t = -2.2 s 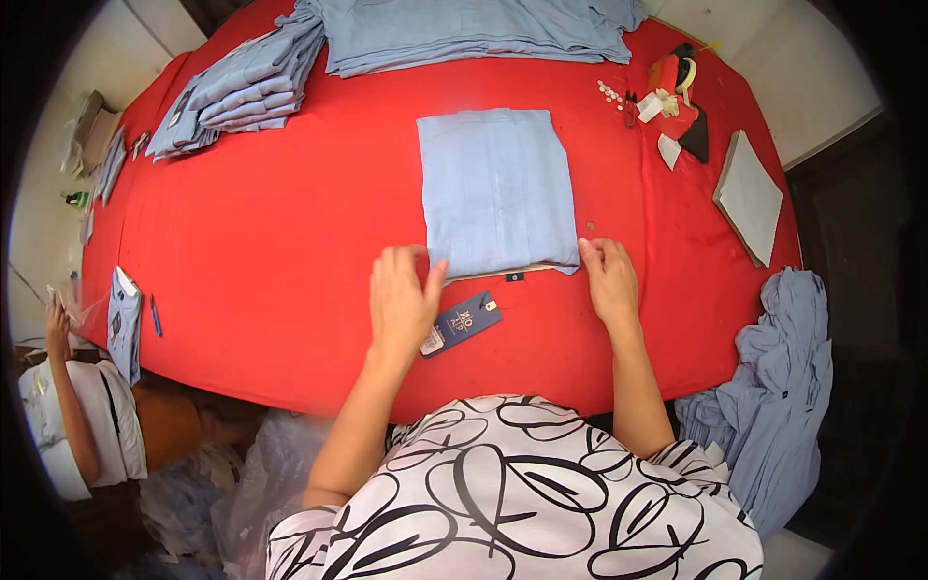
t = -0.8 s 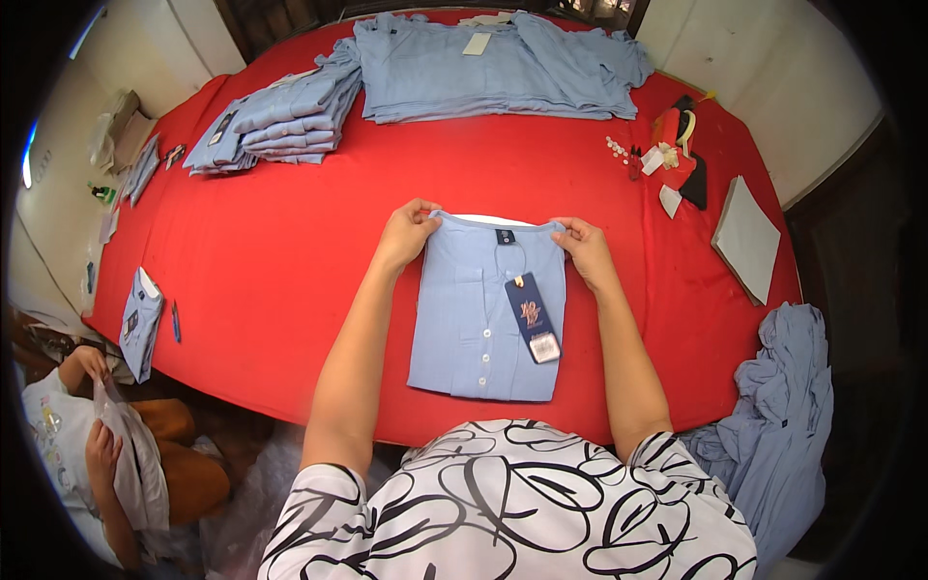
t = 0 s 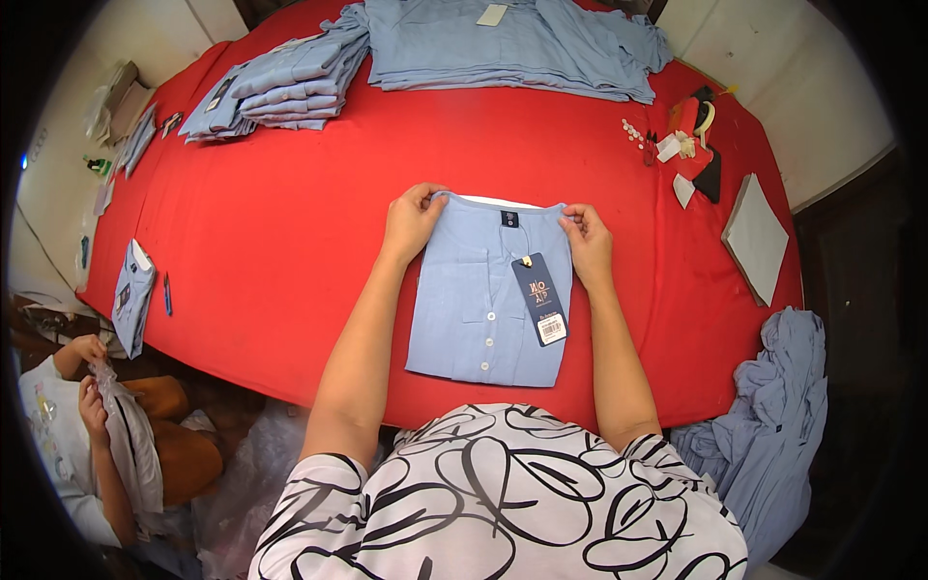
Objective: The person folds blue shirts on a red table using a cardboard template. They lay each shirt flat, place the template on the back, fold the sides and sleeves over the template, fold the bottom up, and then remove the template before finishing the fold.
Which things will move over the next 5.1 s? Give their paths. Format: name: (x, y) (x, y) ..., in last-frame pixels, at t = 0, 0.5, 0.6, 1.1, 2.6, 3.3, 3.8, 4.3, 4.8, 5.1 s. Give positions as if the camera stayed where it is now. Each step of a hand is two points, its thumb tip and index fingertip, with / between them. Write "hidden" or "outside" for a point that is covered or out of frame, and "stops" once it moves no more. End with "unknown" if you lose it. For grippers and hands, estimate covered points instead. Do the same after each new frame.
folded blue shirt with navy tag: (490, 291) (491, 292) (490, 293) (485, 293) (255, 210) (239, 203) (244, 195) stops
loose blue shirt with hang tag: (508, 46) (508, 46) (508, 46) (508, 46) (508, 46) (488, 42) (470, 71) (490, 298) (448, 297) (457, 302)
left hand: (443, 198)/(443, 191) (443, 198)/(442, 192) (442, 198)/(441, 193) (441, 199)/(440, 194) (234, 143)/(237, 136) (226, 151)/(220, 143) (350, 219)/(346, 209) (431, 213)/(407, 182) (310, 221)/(297, 206) (249, 186)/(238, 182)
right hand: (563, 219)/(565, 213) (562, 218)/(565, 212) (562, 218)/(565, 212) (546, 268)/(550, 247) (310, 150)/(312, 154) (471, 69)/(471, 67) (440, 169)/(434, 171) (569, 350)/(568, 344) (487, 273)/(479, 260) (655, 298)/(636, 285)

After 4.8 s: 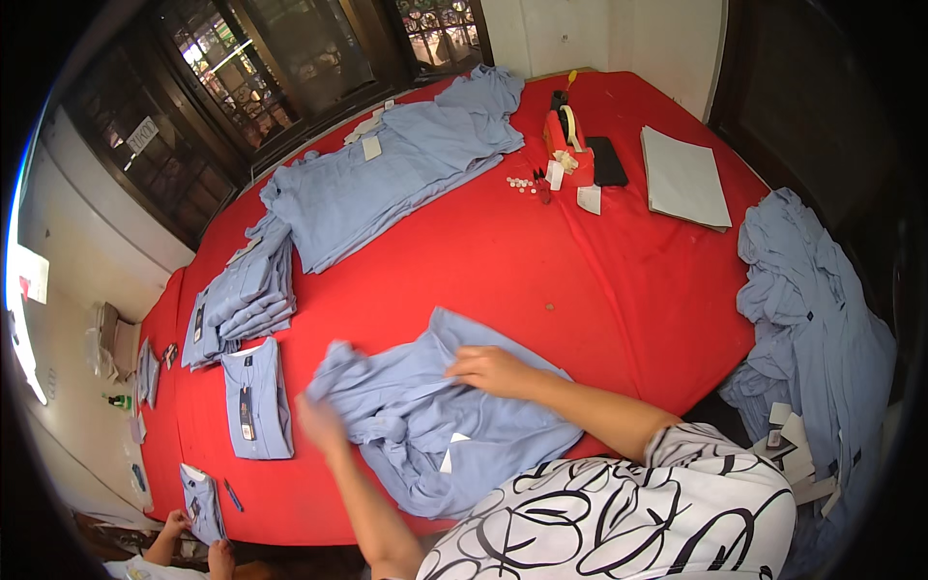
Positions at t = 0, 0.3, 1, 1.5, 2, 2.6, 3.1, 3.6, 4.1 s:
left hand: (317, 399)/(303, 391) (257, 393)/(248, 392) (357, 382)/(337, 379) (358, 385)/(339, 380) (356, 385)/(340, 381) (347, 392)/(341, 400) (392, 401)/(389, 399) (361, 392)/(365, 395) (413, 464)/(415, 451)
right hand: (462, 378)/(450, 372) (602, 316)/(578, 319) (501, 322)/(500, 312) (507, 321)/(507, 320) (662, 282)/(659, 282) (575, 393)/(593, 384) (598, 362)/(608, 357) (639, 272)/(644, 268) (462, 402)/(449, 396)

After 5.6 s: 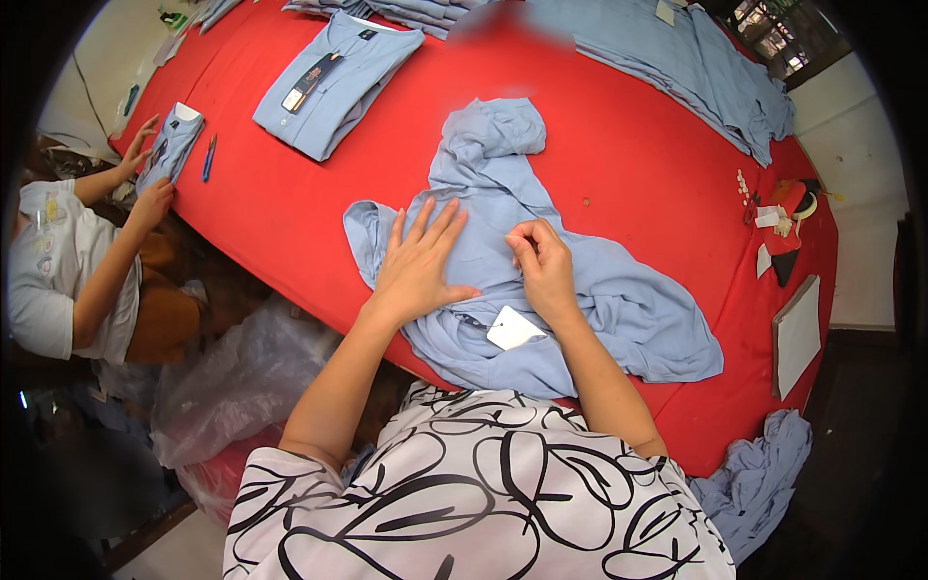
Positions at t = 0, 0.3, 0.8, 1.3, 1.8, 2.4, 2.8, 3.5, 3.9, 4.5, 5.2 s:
loose blue shirt with hang tag: (508, 273) (520, 275) (545, 279) (539, 285) (538, 289) (545, 288) (541, 287) (538, 277) (534, 272) (523, 276) (523, 276)
small dark thread snips: (751, 209) (751, 209) (751, 209) (751, 209) (751, 209) (751, 209) (751, 209) (751, 209) (777, 206) (496, 258) (492, 258)
left hand: (472, 296)/(461, 215) (473, 269)/(477, 241) (462, 258)/(461, 252) (452, 250)/(447, 248) (446, 247)/(441, 248) (444, 243)/(441, 242) (445, 246)/(442, 246) (454, 251)/(450, 252) (469, 246)/(465, 246) stops
right hand: (510, 237)/(512, 241) (514, 229)/(513, 236) (681, 391)/(680, 393) (726, 375)/(745, 369) (715, 400)/(727, 421) (659, 400)/(696, 393) (658, 477)/(646, 474) (754, 228)/(757, 226) (750, 199)/(750, 198) (497, 267)/(500, 253) (491, 265)/(495, 255)

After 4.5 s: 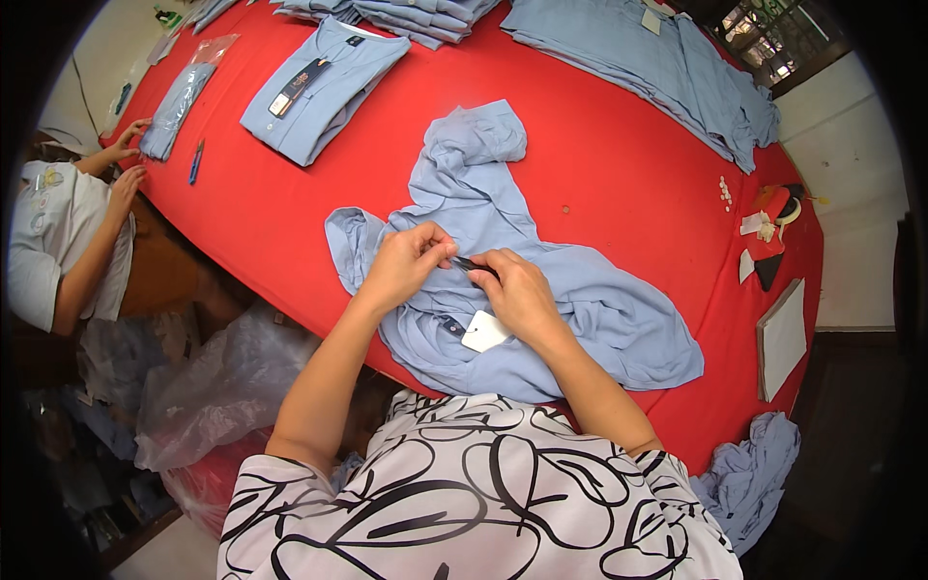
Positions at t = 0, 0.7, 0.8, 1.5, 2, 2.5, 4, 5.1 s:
loose blue shirt with hang tag: (500, 283) (501, 284) (500, 284) (501, 286) (517, 290) (558, 185) (543, 285) (525, 280)
small dark thread snips: (473, 265) (469, 265) (471, 265) (469, 267) (747, 238) hidden hidden hidden
left hand: (451, 246)/(446, 249) (449, 247)/(445, 250) (449, 246)/(445, 250) (451, 246)/(445, 251) (418, 191)/(397, 181) (462, 12)/outside (343, 281)/(329, 271) (363, 255)/(362, 220)
right hand: (474, 274)/(478, 261) (469, 273)/(473, 263) (469, 273)/(473, 263) (468, 274)/(472, 263) (732, 244)/(747, 236) (718, 239)/(721, 234) (663, 445)/(667, 440) (664, 362)/(676, 352)

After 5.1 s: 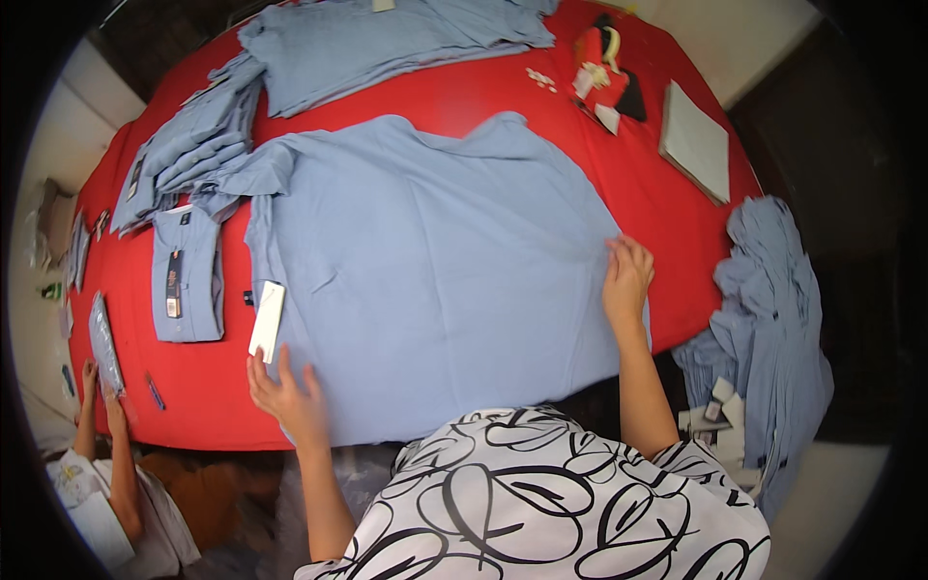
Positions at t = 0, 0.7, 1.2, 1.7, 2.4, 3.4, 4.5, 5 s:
loose blue shirt with hang tag: (442, 283) (419, 243) (409, 251) (417, 266) (438, 263) (439, 243) (444, 229) (438, 220)
left hand: (308, 364)/(286, 341) (265, 193)/(258, 184) (267, 303)/(253, 281) (222, 327)/(212, 318) (298, 394)/(279, 394) (289, 221)/(276, 201) stops
right hand: (603, 253)/(608, 237) (552, 92)/(558, 83) (532, 180)/(536, 151) (543, 165)/(546, 142) (638, 305)/(652, 297) (560, 117)/(572, 113) (543, 114)/(544, 103) (522, 88)/(537, 70)

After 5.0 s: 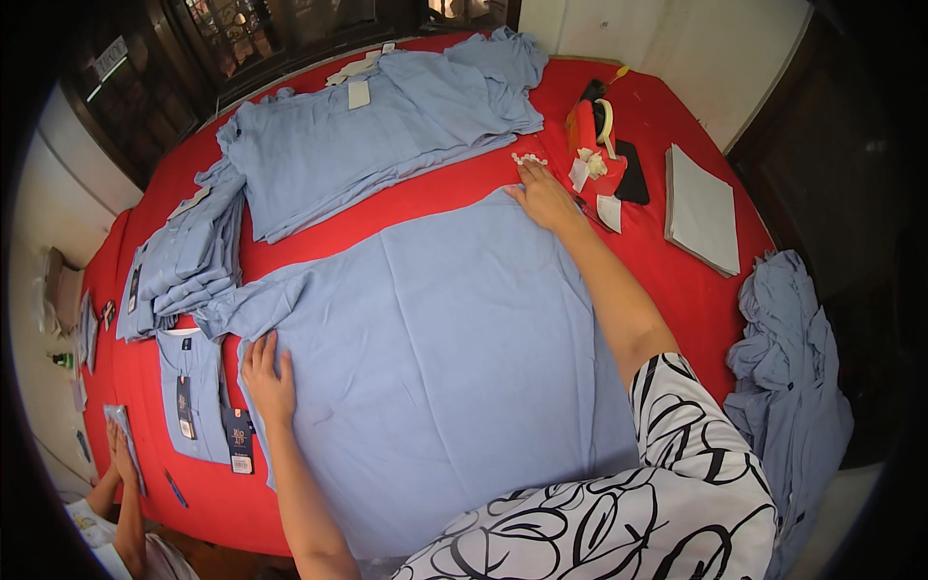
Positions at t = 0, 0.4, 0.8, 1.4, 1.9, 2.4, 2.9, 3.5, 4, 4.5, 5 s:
loose blue shirt with hang tag: (432, 362) (432, 362) (432, 362) (432, 362) (432, 362) (432, 362) (432, 362) (432, 362) (454, 381) (453, 374) (455, 361)
right hand: (507, 188)/(521, 162) (485, 202)/(497, 167) (489, 182)/(517, 152) (497, 180)/(535, 159) (498, 169)/(534, 149) (492, 198)/(511, 175) (497, 193)/(520, 173) (568, 241)/(572, 220) (648, 427)/(662, 422) (676, 397)/(698, 383) (656, 237)/(682, 214)

